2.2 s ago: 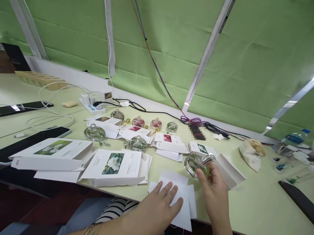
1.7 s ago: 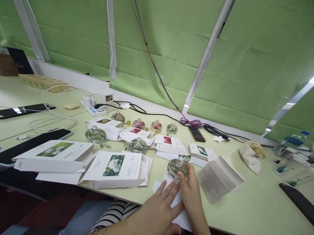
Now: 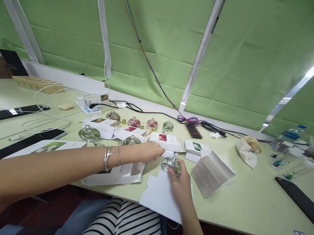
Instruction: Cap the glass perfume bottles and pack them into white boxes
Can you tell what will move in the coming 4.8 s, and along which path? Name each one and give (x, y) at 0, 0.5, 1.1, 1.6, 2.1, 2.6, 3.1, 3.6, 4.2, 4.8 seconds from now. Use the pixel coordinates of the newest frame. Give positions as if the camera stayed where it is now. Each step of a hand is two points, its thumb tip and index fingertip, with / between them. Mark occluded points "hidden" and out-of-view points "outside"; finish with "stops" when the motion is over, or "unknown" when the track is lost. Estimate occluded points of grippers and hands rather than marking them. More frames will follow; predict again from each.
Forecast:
round pale green glass perfume bottle: (170, 166) (172, 170) (169, 168) (170, 166) (169, 165) (173, 153) (168, 157) (167, 156) (169, 155) (170, 154)
left hand: (153, 156)/(157, 158) (177, 160)/(169, 155) (179, 159)/(169, 158) (202, 94)/(172, 101) (156, 161)/(154, 154) (152, 163)/(150, 160) (151, 156)/(152, 157) (150, 155)/(152, 156) (150, 153)/(152, 154) (165, 194)/(167, 180)
right hand: (171, 167)/(173, 161) (171, 169)/(171, 163) (172, 170)/(170, 162) (172, 171)/(171, 161) (170, 168)/(171, 161) (174, 158)/(174, 151) (170, 160)/(171, 153) (170, 159)/(171, 151) (170, 158)/(171, 150) (172, 156)/(175, 148)

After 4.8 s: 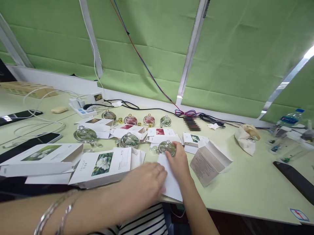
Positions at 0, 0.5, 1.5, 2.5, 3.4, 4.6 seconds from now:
round pale green glass perfume bottle: (167, 148) (158, 150) stops
white perfume box with light green flower picture: (210, 163) (210, 163) (166, 160) (161, 169) (172, 168) (166, 175)
plain white cardboard insert: (170, 181) (169, 175) (143, 184) stops
left hand: (163, 187)/(165, 174) (174, 221)/(171, 178) (152, 179)/(149, 172) (139, 167)/(137, 166) (160, 213)/(168, 192) (168, 202)/(168, 177)
right hand: (169, 150)/(171, 142) (204, 175)/(233, 174) (168, 167)/(169, 153) (168, 171)/(167, 161) (176, 192)/(167, 192) (175, 198)/(164, 193)

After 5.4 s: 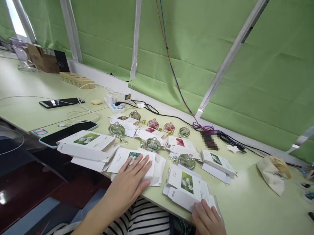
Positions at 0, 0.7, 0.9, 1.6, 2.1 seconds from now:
left hand: (150, 180)/(154, 163) (141, 171)/(148, 164) (118, 161)/(127, 149) (103, 141)/(101, 134) (102, 160)/(103, 144)

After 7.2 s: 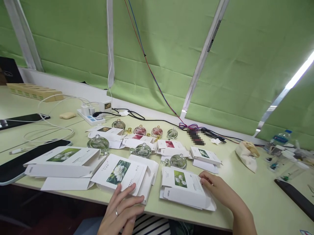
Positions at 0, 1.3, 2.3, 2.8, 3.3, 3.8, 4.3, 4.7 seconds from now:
white perfume box with light green flower picture: (184, 183) (181, 180) (140, 177) stops
left hand: (129, 216)/(142, 212) (142, 169)/(151, 154) (133, 187)/(147, 161) (132, 189)/(145, 163) (135, 188)/(145, 163) stops
right hand: (201, 177)/(199, 183) (208, 167)/(208, 176) (172, 171)/(165, 165) (163, 190)/(165, 164) (170, 186)/(165, 159) (169, 182)/(167, 162) (167, 182)/(168, 163) (167, 185)/(166, 163)

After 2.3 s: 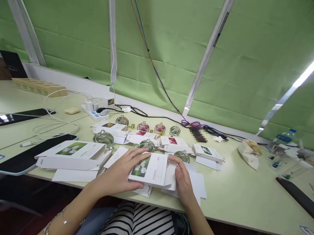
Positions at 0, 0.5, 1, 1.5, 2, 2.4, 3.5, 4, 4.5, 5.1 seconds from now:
white perfume box with light green flower picture: (150, 170) (150, 170) (151, 171) (152, 172) (153, 173) (152, 171) (230, 189) (235, 191) stops
plain white cardboard insert: (196, 183) (196, 183) (196, 183) (196, 183) (196, 183) (196, 183) (196, 183) (183, 181) (180, 183) (153, 181)
left hand: (138, 180)/(151, 155) (137, 182)/(150, 157) (140, 181)/(150, 157) (141, 181)/(151, 158) (141, 181)/(150, 159) (140, 179)/(150, 157) (140, 176)/(149, 156) (139, 178)/(151, 159) (141, 186)/(155, 165) (137, 196)/(150, 164)
right hand: (177, 166)/(169, 160) (168, 183)/(169, 159) (176, 180)/(169, 154) (174, 176)/(171, 157) (172, 176)/(172, 158) (172, 179)/(171, 158) (245, 187)/(249, 193) (196, 171)/(190, 168) (200, 163)/(200, 168) (172, 162)/(171, 164)

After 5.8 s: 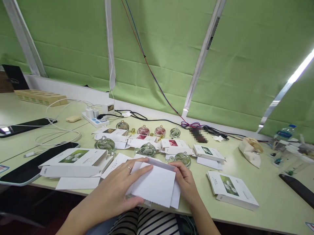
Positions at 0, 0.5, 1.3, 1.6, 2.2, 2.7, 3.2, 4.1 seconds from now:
plain white cardboard insert: (156, 183) (157, 184) (155, 183) (154, 180) (154, 182) (153, 177) (154, 165) (140, 183)
left hand: (136, 192)/(152, 167) (134, 192)/(153, 169) (133, 192)/(149, 164) (134, 188)/(147, 161) (135, 190)/(148, 163) (136, 183)/(148, 160) (133, 170)/(122, 144) (133, 165)/(132, 171)
right hand: (175, 168)/(168, 167) (175, 170)/(168, 168) (172, 177)/(166, 170) (186, 169)/(174, 164) (177, 182)/(170, 166) (170, 183)/(169, 165) (171, 180)/(176, 164) (163, 187)/(164, 168)

